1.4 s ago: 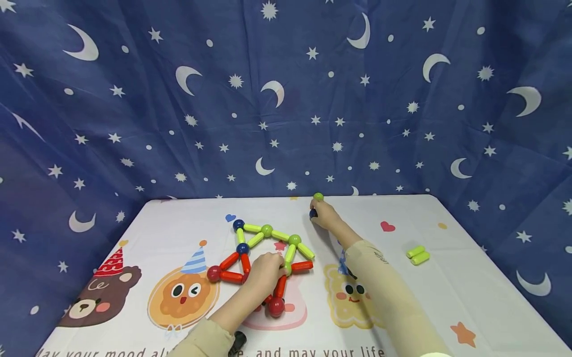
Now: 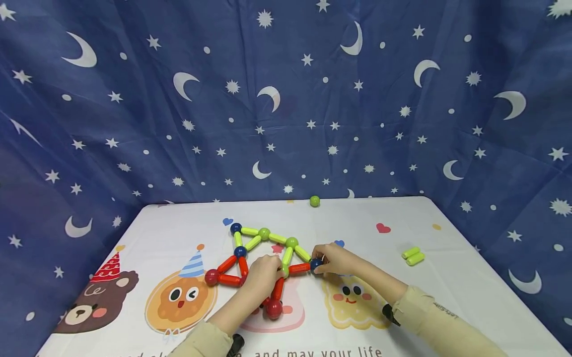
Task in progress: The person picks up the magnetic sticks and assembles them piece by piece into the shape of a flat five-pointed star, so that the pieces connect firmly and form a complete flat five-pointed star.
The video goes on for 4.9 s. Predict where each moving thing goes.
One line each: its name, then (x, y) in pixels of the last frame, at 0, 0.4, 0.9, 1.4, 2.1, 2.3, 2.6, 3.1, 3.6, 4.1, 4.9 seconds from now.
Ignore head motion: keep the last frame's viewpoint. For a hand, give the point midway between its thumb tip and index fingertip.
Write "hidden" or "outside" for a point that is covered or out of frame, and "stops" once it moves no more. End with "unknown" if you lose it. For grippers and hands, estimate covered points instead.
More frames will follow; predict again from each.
blue magnetic ball: (316, 265) (315, 263) (314, 263) (314, 260) (316, 261) (315, 261) (317, 260) (317, 266) (317, 277) (307, 306) (275, 328)
left hand: (284, 275) (283, 276) (283, 275) (284, 274) (297, 274) (295, 273) (294, 271) (287, 273) (282, 287) (270, 299) (245, 301)
right hand: (313, 266) (311, 266) (311, 265) (313, 260) (315, 261) (315, 260) (315, 259) (316, 266) (316, 278) (323, 292) (389, 262)

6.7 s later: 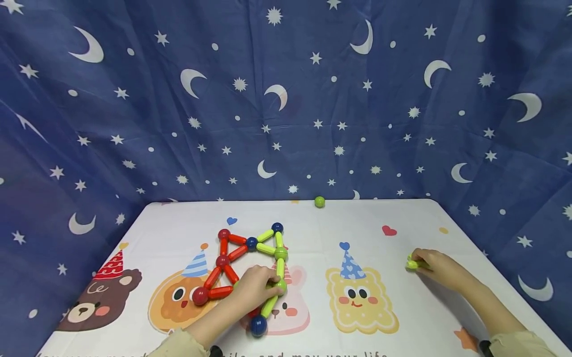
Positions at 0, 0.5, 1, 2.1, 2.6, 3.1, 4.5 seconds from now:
lime green magnetic stick: (416, 265) (393, 259) (371, 261) (316, 274) (299, 279) stops
right hand: (414, 269) (390, 262) (367, 264) (312, 277) (294, 282) (292, 281) (401, 250)

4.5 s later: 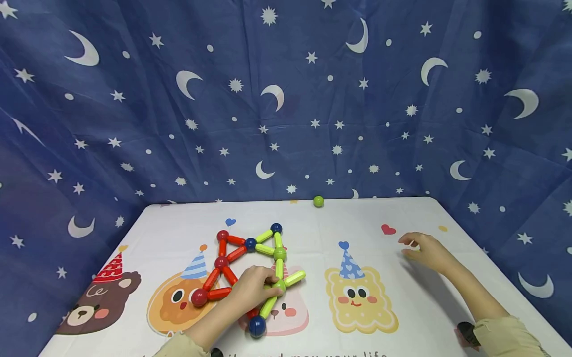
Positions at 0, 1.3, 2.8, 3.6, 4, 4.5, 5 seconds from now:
lime green magnetic stick: (414, 254) (417, 254) (342, 231) (292, 254) (293, 259) stops
right hand: (400, 248) (419, 258) (343, 234) (296, 258) (296, 262) (296, 263) (294, 258)

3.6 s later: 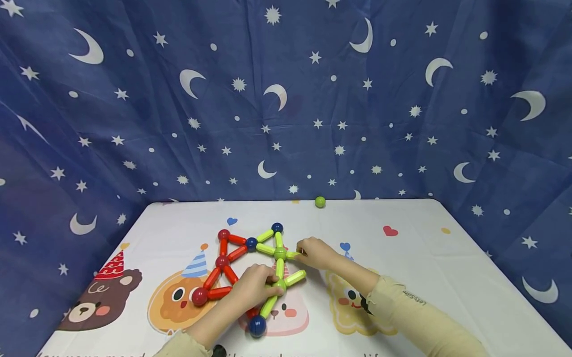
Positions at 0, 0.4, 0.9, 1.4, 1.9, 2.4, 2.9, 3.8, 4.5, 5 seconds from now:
green magnetic ball: (320, 201) (320, 201) (320, 201) (320, 201) (320, 201) (320, 201) (320, 202) (323, 213) (321, 219) (318, 238)
right hand: (297, 258) (296, 263) (297, 264) (295, 258) (309, 227) (324, 203) (320, 203) (322, 212) (319, 218) (315, 239)

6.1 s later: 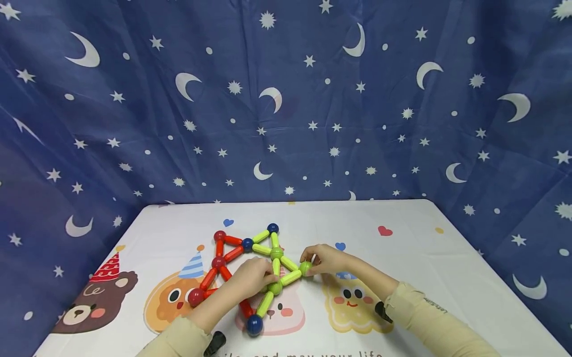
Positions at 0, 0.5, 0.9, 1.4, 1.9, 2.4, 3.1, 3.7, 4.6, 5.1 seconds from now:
magnetic stick and ball star assembly: (250, 271) (250, 271) (250, 270) (251, 270) (252, 269) (261, 265) (265, 263) (276, 255) (293, 249) (293, 249)
blue magnetic ball: (255, 324) (254, 324) (254, 325) (254, 325) (255, 326) (279, 320) (288, 316) (318, 288) (337, 234) (335, 232)
lime green magnetic stick: (290, 278) (290, 278) (290, 277) (290, 277) (291, 278) (302, 268) (304, 265) (310, 244) (295, 220) (296, 221)
lime green magnetic stick: (289, 264) (291, 265) (294, 261) (293, 262) (291, 262) (298, 254) (301, 252) (301, 234) (283, 221) (282, 222)
green magnetic ball: (306, 268) (306, 269) (306, 269) (305, 268) (306, 269) (314, 258) (316, 253) (315, 233) (287, 213) (287, 213)
left hand: (276, 281) (288, 264) (290, 262) (289, 256) (227, 259) (231, 265) (237, 251) (234, 248) (259, 264) (266, 254)
right hand: (304, 269) (304, 268) (305, 269) (305, 268) (300, 271) (308, 260) (311, 256) (314, 250) unknown

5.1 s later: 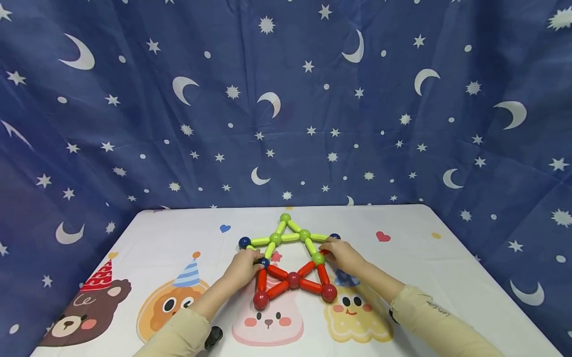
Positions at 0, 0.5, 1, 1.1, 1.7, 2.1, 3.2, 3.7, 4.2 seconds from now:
left hand: (264, 261) (265, 259) (267, 257) (267, 258) (267, 258) (268, 258) (246, 243) (249, 242) unknown
right hand: (322, 254) (321, 254) (318, 260) (318, 260) (313, 239) (311, 239) (326, 239) (331, 242) unknown

